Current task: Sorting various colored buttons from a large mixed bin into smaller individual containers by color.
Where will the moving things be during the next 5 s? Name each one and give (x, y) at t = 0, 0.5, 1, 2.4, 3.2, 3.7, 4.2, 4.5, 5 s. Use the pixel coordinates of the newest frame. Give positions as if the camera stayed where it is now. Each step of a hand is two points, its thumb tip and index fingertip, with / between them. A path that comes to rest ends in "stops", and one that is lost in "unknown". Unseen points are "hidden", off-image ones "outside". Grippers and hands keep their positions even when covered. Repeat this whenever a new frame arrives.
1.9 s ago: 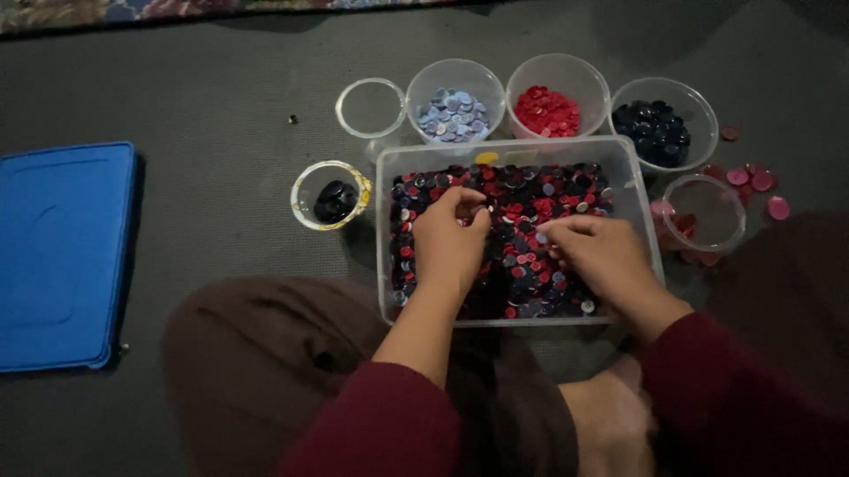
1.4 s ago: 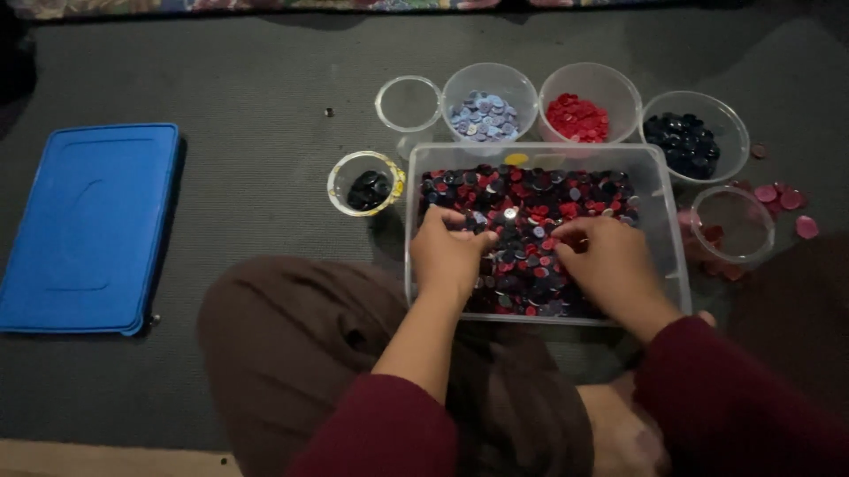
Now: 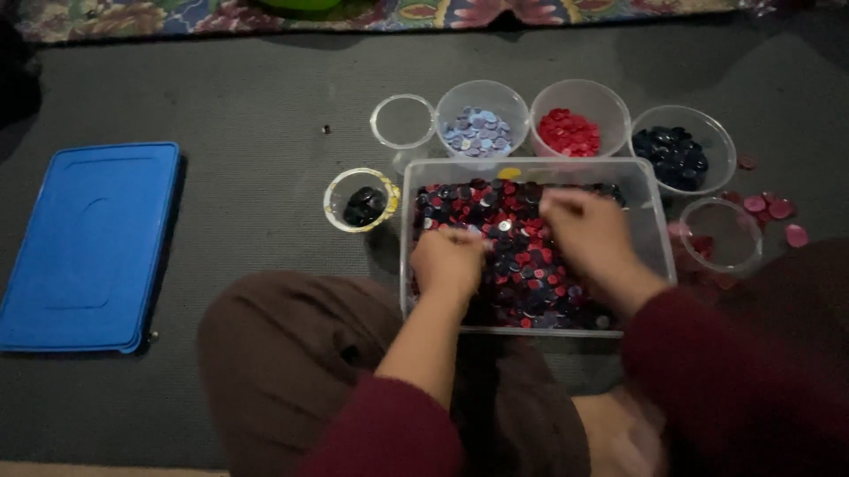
left hand: (480, 249)/(479, 244) (527, 220)/(529, 217) (499, 281)/(498, 281) (463, 229)/(467, 231) (503, 248)/(501, 239) (470, 267)/(476, 275) (492, 231)/(480, 233) (516, 173)/(483, 160) (497, 215)/(496, 195)
right hand: (533, 212)/(537, 204) (581, 281)/(577, 269) (553, 310)/(547, 297) (524, 284)/(513, 270) (578, 248)/(582, 243) (529, 171)/(530, 174) (558, 239)/(555, 235) (583, 240)/(583, 228) (567, 249)/(570, 243)

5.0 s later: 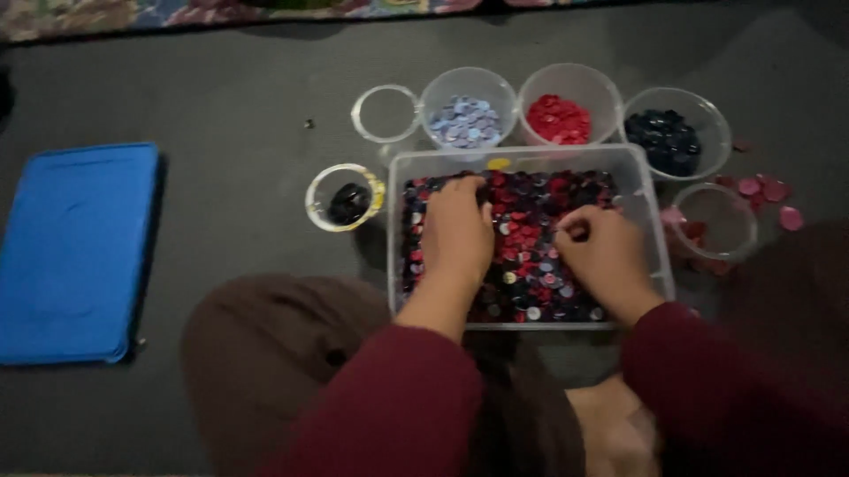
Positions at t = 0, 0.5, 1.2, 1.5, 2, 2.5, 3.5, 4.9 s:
left hand: (485, 210)/(483, 188) (539, 276)/(538, 257) (531, 190)/(537, 178) (545, 187)/(534, 184) (534, 184)/(527, 187) (487, 224)/(485, 230) (469, 214)/(470, 198) (494, 236)/(488, 236)
right hand: (558, 240)/(562, 234) (550, 214)/(550, 201) (565, 231)/(566, 220) (562, 229)/(565, 220) (569, 228)/(571, 219) (511, 109)/(518, 106) (507, 263)/(478, 257) (545, 218)/(547, 216)

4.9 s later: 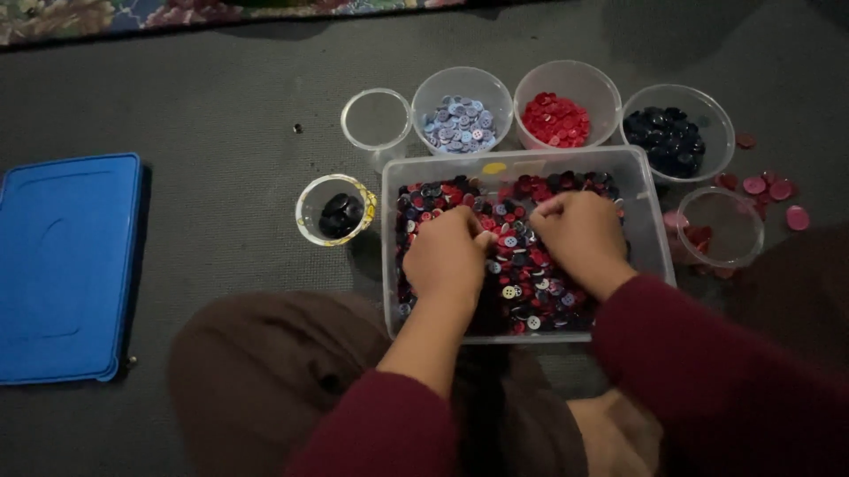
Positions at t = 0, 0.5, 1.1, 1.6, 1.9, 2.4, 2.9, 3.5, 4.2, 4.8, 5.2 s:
light blue button: hidden hidden (504, 211) (514, 214) (529, 220) hidden hidden hidden hidden hidden hidden
light blue button: hidden hidden hidden hidden hidden hidden hidden hidden (597, 237) (582, 277) (589, 264)
left hand: (488, 242)/(481, 241) (468, 198)/(466, 202) (476, 215)/(473, 211) (473, 192)/(474, 196) (478, 203)/(470, 197) (477, 223)/(472, 223) (469, 188)/(452, 179) (473, 278)/(455, 293) (453, 289)/(444, 272) (488, 301)/(485, 283) (543, 266)/(541, 247)
right hand: (540, 221)/(543, 219) (529, 143)/(537, 132) (514, 218)/(510, 203) (521, 219)/(521, 212) (533, 225)/(534, 221) (500, 107)/(504, 106) (556, 243)/(576, 211) (582, 308)/(540, 317) (629, 270)/(613, 249) (589, 284)/(587, 277) (594, 273)/(592, 259)

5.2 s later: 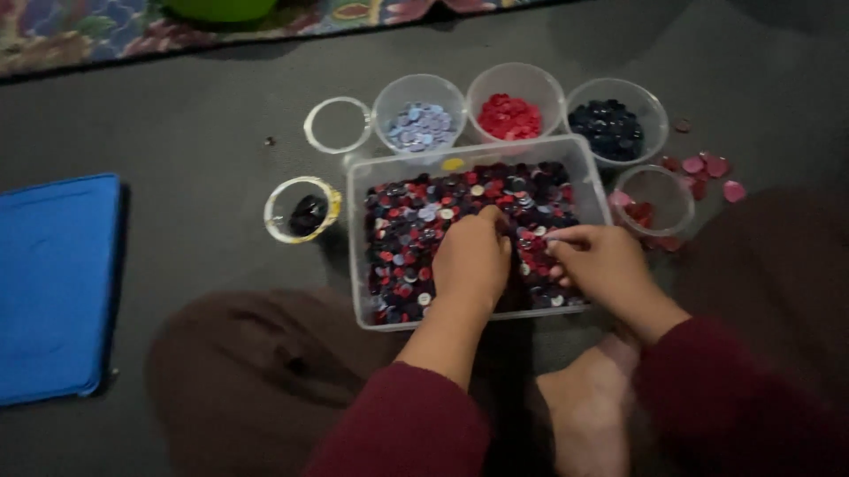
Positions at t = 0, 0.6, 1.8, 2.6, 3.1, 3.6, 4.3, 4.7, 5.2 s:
left hand: (501, 244)/(500, 227) (506, 239)/(509, 231) (422, 162)/(415, 158) (463, 276)/(460, 272) (458, 282)/(461, 242) (443, 282)/(401, 251) (459, 265)/(457, 244) (441, 228)/(431, 215) (445, 227)/(439, 227)
right hand: (552, 250)/(551, 239) (554, 251)/(549, 238) (520, 232)/(524, 209) (546, 272)/(518, 275) (531, 270)/(493, 234) (470, 301)/(441, 296) (514, 249)/(502, 241) (478, 261)/(477, 250) (493, 263)/(498, 257)

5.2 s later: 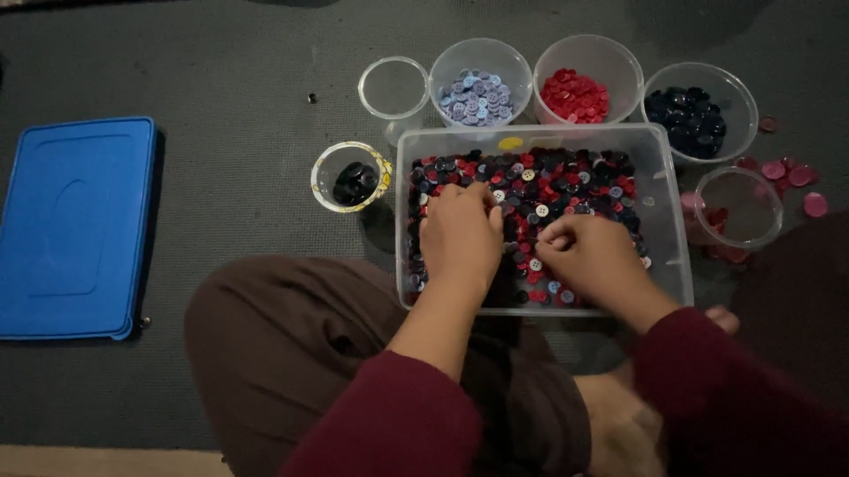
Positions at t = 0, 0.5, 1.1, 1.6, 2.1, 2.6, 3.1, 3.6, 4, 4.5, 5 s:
left hand: (496, 213)/(489, 211) (498, 227)/(479, 236) (488, 251)/(492, 235) (480, 242)/(483, 237) (468, 191)/(472, 194) (505, 219)/(508, 211) (528, 255)/(527, 248) (543, 255)/(557, 244) (525, 243)/(539, 232) (529, 251)/(534, 240) (527, 237)/(527, 235)
right hand: (541, 255)/(547, 249) (588, 286)/(578, 277) (565, 304)/(564, 292) (522, 187)/(527, 193) (555, 200)/(555, 181) (587, 243)/(583, 224) (565, 219)/(559, 208) (571, 272)/(573, 261) (576, 270)/(580, 263) (591, 265)/(591, 262) (589, 268)/(590, 263)

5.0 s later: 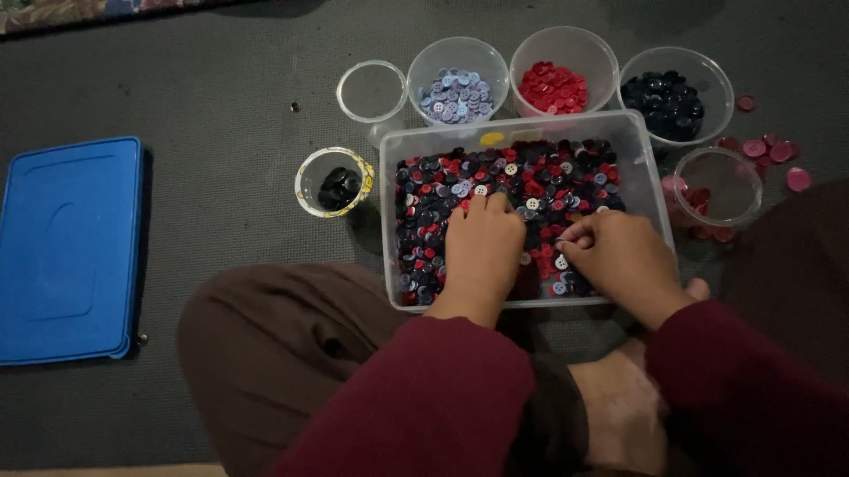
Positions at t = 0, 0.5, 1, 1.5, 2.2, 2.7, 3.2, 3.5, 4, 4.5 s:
light blue button: (560, 244) (551, 202) hidden hidden hidden hidden hidden hidden hidden hidden
light blue button: hidden hidden hidden hidden hidden hidden (547, 234) (552, 234) (515, 245) (528, 243)
left hand: (511, 226)/(510, 224) (513, 234)/(507, 219) (461, 216)/(458, 214) (452, 84)/(431, 70) (517, 244)/(516, 217) (459, 217)/(459, 206) (466, 207)/(459, 200) (462, 203)/(461, 202) (474, 225)/(472, 222) (465, 230)/(465, 230)
right hand: (572, 252)/(573, 248) (561, 211)/(561, 213) (502, 121)/(501, 113) (601, 248)/(592, 266) (562, 254)/(531, 251) (549, 243)/(519, 231) (578, 236)/(552, 236) (576, 234)/(551, 234) (527, 251)/(522, 245) (532, 251)/(535, 244)

